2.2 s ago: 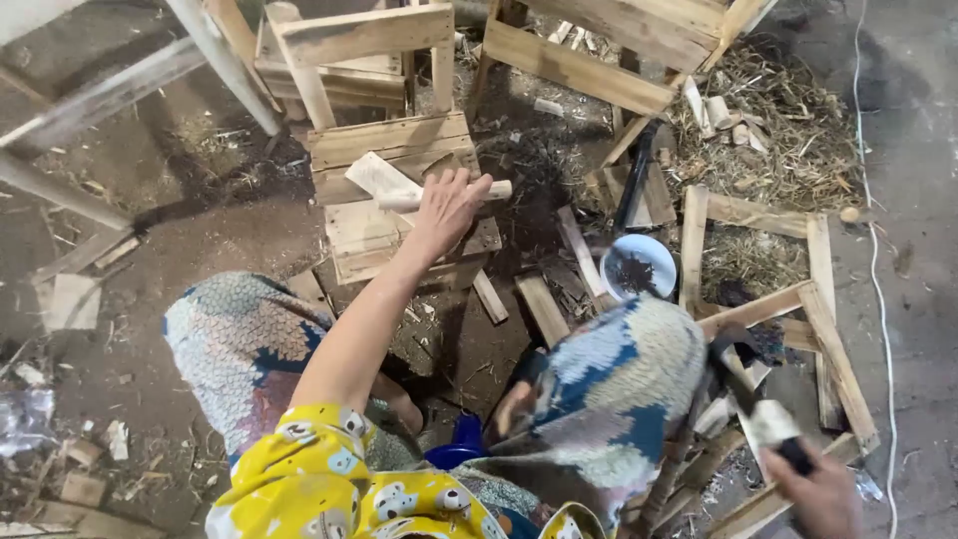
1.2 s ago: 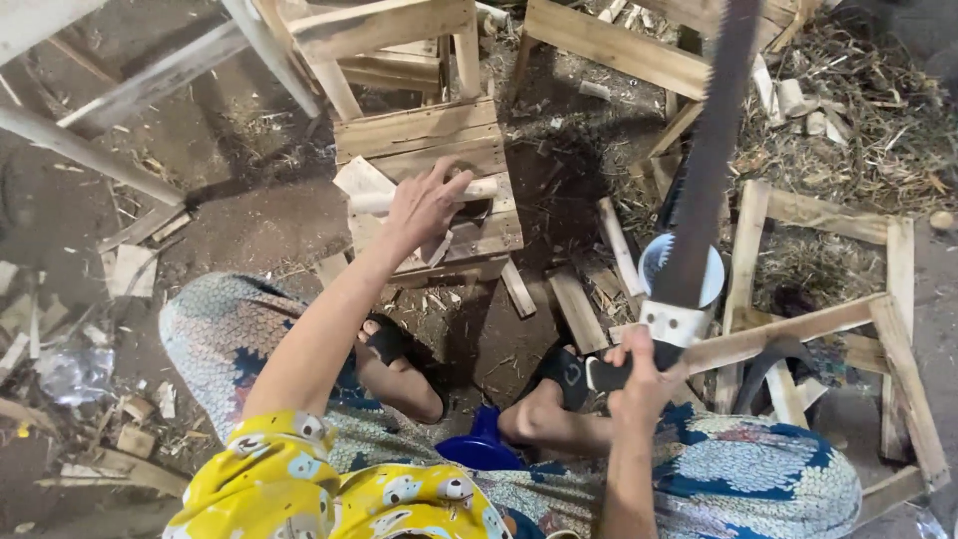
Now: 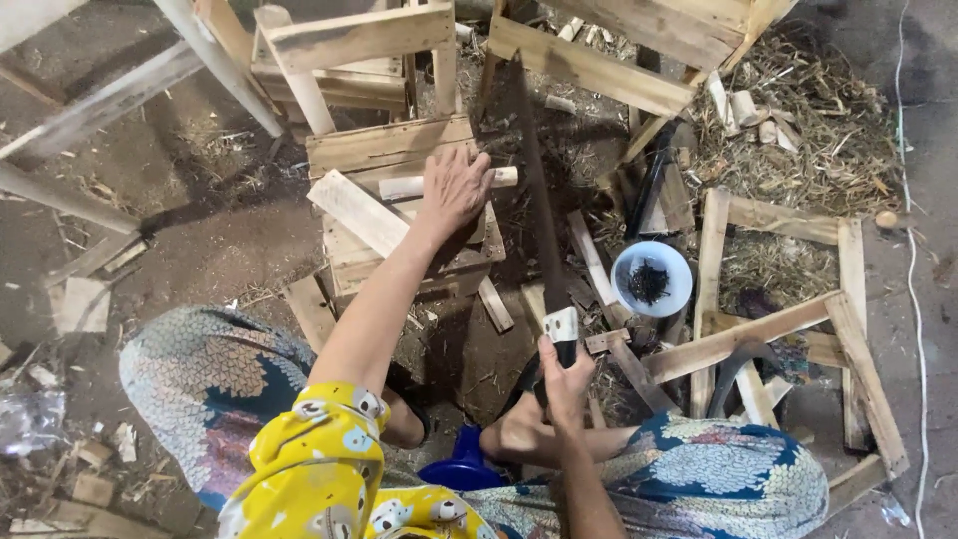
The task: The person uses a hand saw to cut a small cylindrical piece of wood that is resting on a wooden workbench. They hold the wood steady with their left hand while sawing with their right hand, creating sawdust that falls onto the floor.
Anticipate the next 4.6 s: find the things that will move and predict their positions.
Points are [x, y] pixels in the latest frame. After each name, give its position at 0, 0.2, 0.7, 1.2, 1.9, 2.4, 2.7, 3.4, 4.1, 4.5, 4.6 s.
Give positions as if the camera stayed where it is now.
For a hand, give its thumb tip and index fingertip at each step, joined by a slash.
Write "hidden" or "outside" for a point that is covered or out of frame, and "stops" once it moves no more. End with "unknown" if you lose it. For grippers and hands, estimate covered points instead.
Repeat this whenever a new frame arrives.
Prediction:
hand saw: [542, 217] [523, 218] [511, 219] [503, 220] [502, 231] [501, 209] [504, 225] [501, 211] [499, 179] [509, 228] [506, 232]
short wooden dowel: [449, 183] [444, 186] [437, 196] [428, 203] [435, 205] [432, 206] [434, 204] [430, 205] [434, 205] stops
left hand: [492, 172]/[478, 169] [492, 174]/[476, 169] [488, 182]/[478, 174] [475, 170]/[461, 176] [481, 178]/[464, 182] stops
right hand: [541, 335]/[545, 363] [530, 337]/[534, 365] [521, 348]/[530, 375] [515, 354]/[521, 373] [513, 366]/[533, 342] [501, 339]/[520, 331] [509, 372]/[525, 361] [505, 344]/[510, 345] [506, 299]/[515, 314] [521, 387]/[525, 377] [513, 376]/[522, 380]

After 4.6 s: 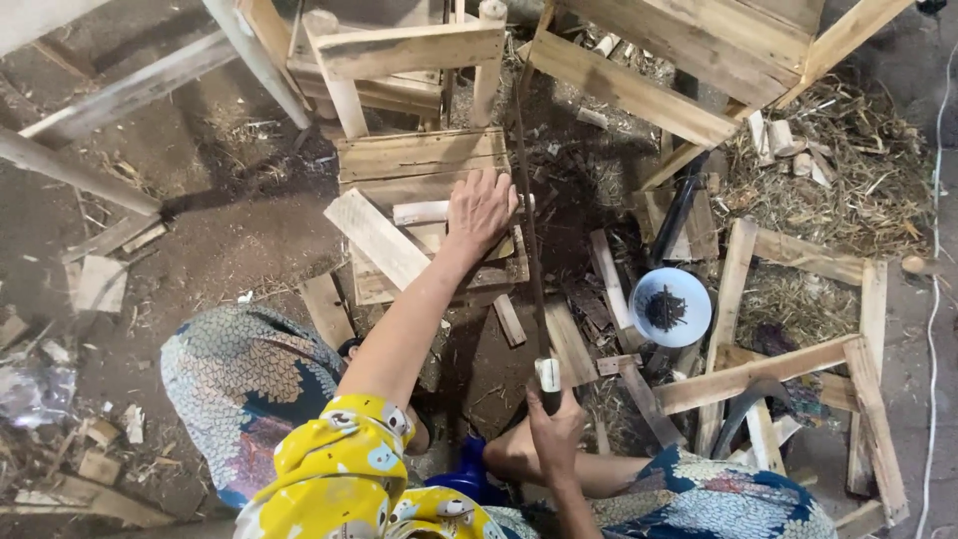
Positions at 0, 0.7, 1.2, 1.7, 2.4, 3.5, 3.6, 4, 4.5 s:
hand saw: [531, 240] [533, 218] [528, 192] [525, 191] [533, 225] [532, 206] [532, 229] stops
left hand: [508, 182]/[496, 188] [512, 186]/[501, 189] [513, 194]/[502, 195] [514, 193]/[503, 195] [514, 191]/[503, 193] [512, 187]/[501, 191] [508, 183]/[496, 188] [508, 184]/[500, 177] [503, 235]/[488, 222]
right hand: [527, 387]/[535, 391] [538, 362]/[553, 351] [527, 314]/[541, 314] [525, 318]/[541, 310] [532, 368]/[548, 372] [528, 345]/[536, 351] [529, 387]/[535, 391] [531, 376]/[540, 393] [534, 376]/[546, 371]

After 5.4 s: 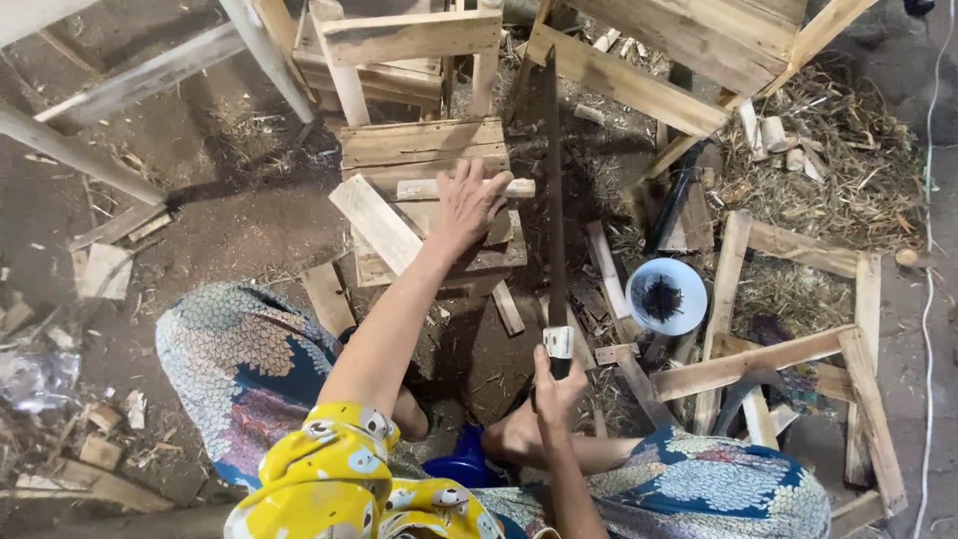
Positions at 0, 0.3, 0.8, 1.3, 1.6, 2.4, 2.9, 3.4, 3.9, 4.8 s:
hand saw: [555, 217] [560, 222] [560, 221] [572, 227] [569, 228] [539, 219] [529, 221] [527, 193] [524, 178] [528, 206]
short wooden dowel: [465, 189] [466, 184] [504, 167] [484, 163] [485, 169] [463, 188] [463, 192] [464, 193] stops
left hand: [504, 200]/[503, 181] [502, 186]/[505, 174] [517, 182]/[528, 154] [439, 142]/[445, 137] [444, 148]/[457, 149] [513, 177]/[497, 170] [512, 176]/[495, 176] [513, 179]/[498, 180] stops
right hand: [540, 342]/[544, 366] [544, 351]/[552, 374] [545, 355]/[554, 358] [550, 357]/[565, 344] [549, 358]/[559, 354] [532, 347]/[539, 366] [520, 354]/[538, 341] [519, 316]/[535, 311] [520, 308]/[534, 306] [523, 336]/[530, 346]

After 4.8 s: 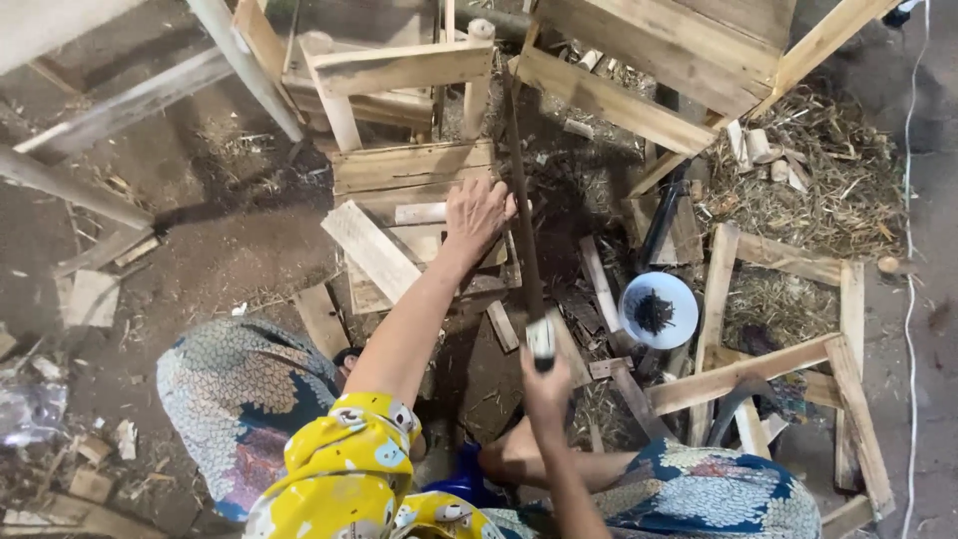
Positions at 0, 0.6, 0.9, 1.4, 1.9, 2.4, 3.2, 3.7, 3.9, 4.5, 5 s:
hand saw: [525, 217] [527, 215] [528, 235] [527, 223] [527, 197] [529, 195] [528, 204] [536, 219] [535, 228] stops
right hand: [523, 347]/[530, 358] [519, 334]/[532, 348] [521, 379]/[529, 390] [516, 359]/[530, 369] [525, 317]/[535, 327] [520, 327]/[545, 311] [523, 320]/[533, 330] [531, 359]/[537, 367] [530, 366]/[534, 376] [528, 380]/[541, 393] [527, 373]/[533, 388]

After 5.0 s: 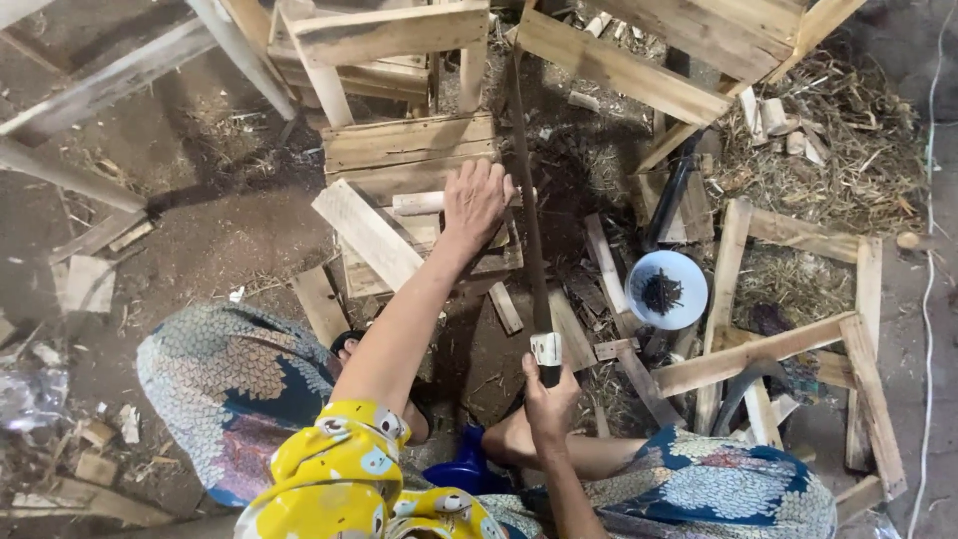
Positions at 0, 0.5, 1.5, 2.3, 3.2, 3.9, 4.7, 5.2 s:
hand saw: [531, 217] [530, 217] [527, 214] [527, 208] [530, 223] [523, 177] [528, 234] [532, 224]
left hand: [503, 172]/[492, 179] [510, 174]/[493, 182] [510, 174]/[495, 180] [506, 174]/[494, 183] [509, 178]/[496, 181] [503, 172]/[493, 180] [504, 169]/[492, 180] [453, 168]/[449, 166]
right hand: [528, 360]/[534, 374] [524, 359]/[534, 381] [513, 358]/[522, 374] [520, 353]/[527, 347] [525, 373]/[532, 376] [519, 325]/[551, 300] [520, 382]/[540, 371] [526, 374]/[542, 362]

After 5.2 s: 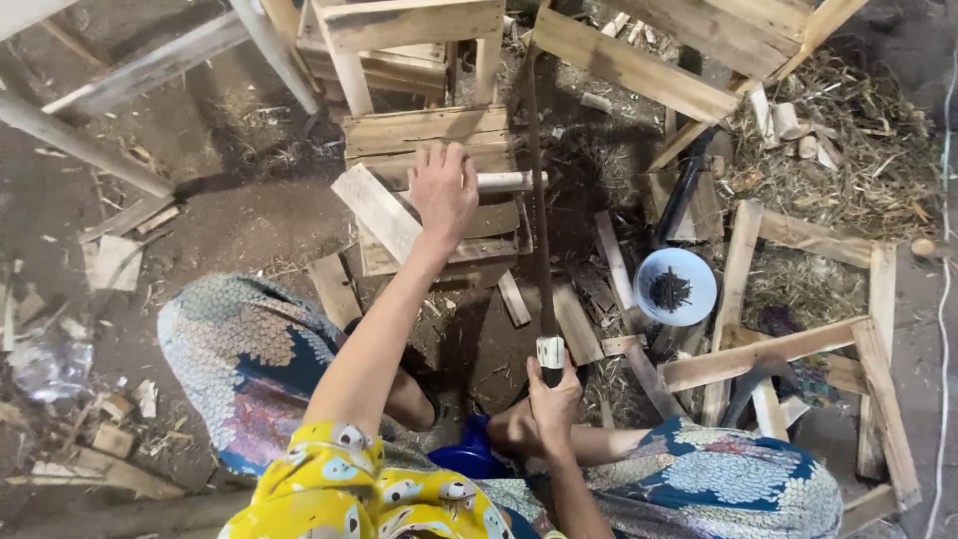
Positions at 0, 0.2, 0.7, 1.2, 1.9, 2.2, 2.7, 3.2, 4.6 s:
hand saw: [540, 217] [543, 216] [543, 218] [544, 213] [532, 226] [533, 208] [532, 179] [533, 177] [539, 219]
brown sandpaper piece: [488, 219] [488, 219] [492, 222] [467, 172] [387, 148] stops
left hand: [465, 158]/[462, 157] [503, 228]/[490, 203] [475, 228]/[483, 222] [434, 176]/[449, 166] [509, 168]/[495, 167] [504, 167]/[496, 174] [504, 167]/[496, 171] [504, 173]/[496, 178] [504, 161]/[496, 171]
right hand: [531, 363]/[548, 352] [529, 361]/[552, 348] [532, 364]/[545, 357] [533, 363]/[543, 375] [524, 367]/[530, 376] [528, 346]/[537, 343] [533, 298]/[538, 309] [525, 302]/[540, 299] [525, 360]/[535, 377]

